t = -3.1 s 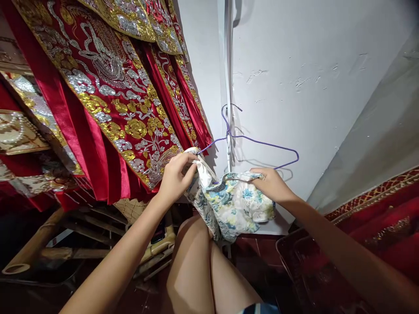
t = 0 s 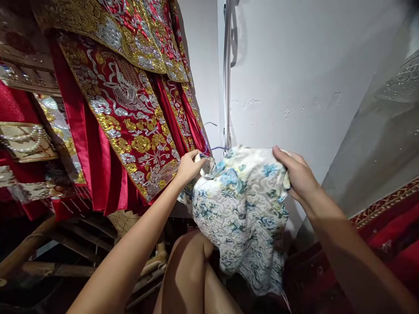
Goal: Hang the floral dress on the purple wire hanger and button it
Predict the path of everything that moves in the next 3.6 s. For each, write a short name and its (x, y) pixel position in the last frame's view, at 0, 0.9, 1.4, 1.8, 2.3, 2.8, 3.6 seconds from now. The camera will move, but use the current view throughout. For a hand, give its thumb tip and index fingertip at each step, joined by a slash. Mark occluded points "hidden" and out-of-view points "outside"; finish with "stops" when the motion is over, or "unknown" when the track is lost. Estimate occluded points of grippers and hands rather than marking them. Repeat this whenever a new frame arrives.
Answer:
floral dress: (242, 209) (236, 214) (233, 220) (225, 215) (223, 218) (227, 209) (227, 205)
purple wire hanger: (215, 150) (239, 145) (226, 162) stops
left hand: (207, 158)/(203, 163) (180, 189)/(202, 194) (209, 236)/(207, 223) (218, 249)/(211, 231) (216, 250)/(212, 237) (223, 246)/(221, 238) (227, 240)/(228, 245)
right hand: (273, 148)/(259, 151) (289, 171)/(286, 173) unknown

